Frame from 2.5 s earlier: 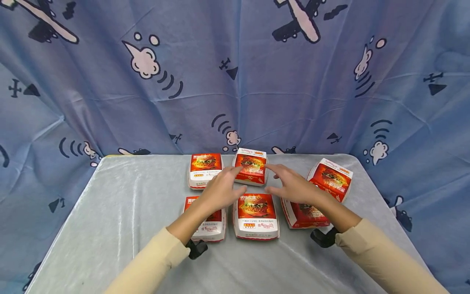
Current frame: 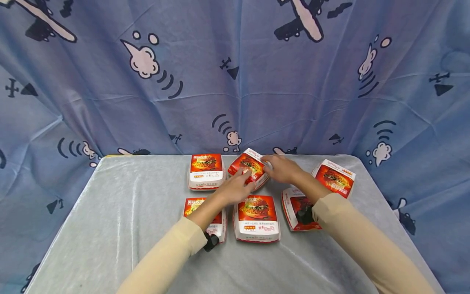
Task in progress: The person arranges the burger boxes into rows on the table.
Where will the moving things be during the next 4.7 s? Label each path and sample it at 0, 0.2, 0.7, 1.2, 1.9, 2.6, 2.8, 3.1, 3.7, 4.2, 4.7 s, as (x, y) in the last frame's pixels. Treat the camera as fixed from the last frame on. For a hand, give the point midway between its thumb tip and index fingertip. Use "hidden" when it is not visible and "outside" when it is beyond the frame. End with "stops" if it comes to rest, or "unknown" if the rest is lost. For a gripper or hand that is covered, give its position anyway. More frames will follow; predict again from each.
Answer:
left hand: (262, 175) (263, 177) (260, 178) (258, 178) (255, 178) (258, 180) (258, 179) (256, 179) (254, 176) stops
right hand: (269, 163) (270, 164) (273, 167) (275, 166) (277, 162) (279, 167) (278, 166) (276, 167) stops

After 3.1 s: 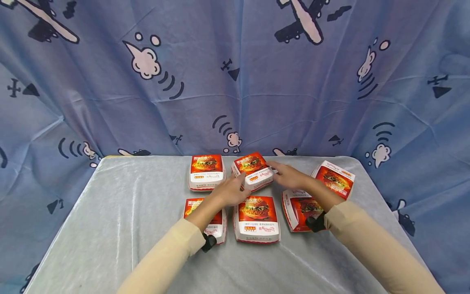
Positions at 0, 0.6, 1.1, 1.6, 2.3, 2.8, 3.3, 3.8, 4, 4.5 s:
left hand: (256, 179) (254, 177) (253, 175) (253, 175) (261, 174) (283, 186) (300, 201) (313, 213) (316, 217) (317, 222)
right hand: (276, 168) (276, 169) (275, 170) (275, 171) (288, 168) (304, 176) (313, 183) (315, 190) stops

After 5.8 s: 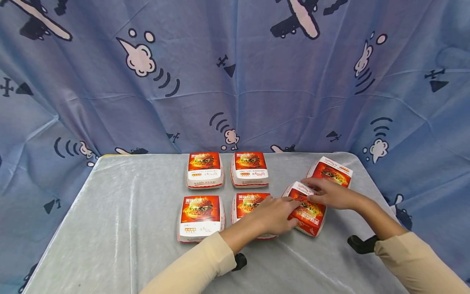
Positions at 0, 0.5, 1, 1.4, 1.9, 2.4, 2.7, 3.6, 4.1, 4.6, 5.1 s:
left hand: (307, 212) (308, 214) (307, 214) (314, 221) (310, 223) (309, 216) (305, 217) stops

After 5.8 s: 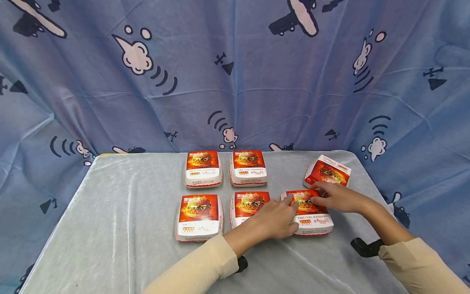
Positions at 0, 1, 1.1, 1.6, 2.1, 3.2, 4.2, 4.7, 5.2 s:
red and white burger box: (327, 176) (327, 176) (327, 176) (326, 177) (320, 174) (304, 169) (296, 165) (292, 166) (291, 166)
left hand: (304, 214) (297, 173) (296, 171) (295, 164) (294, 165) (295, 167) (295, 169) (299, 174) (302, 179)
right hand: (317, 197) (341, 161) (344, 161) (342, 163) (337, 164) (319, 161) (311, 157) stops

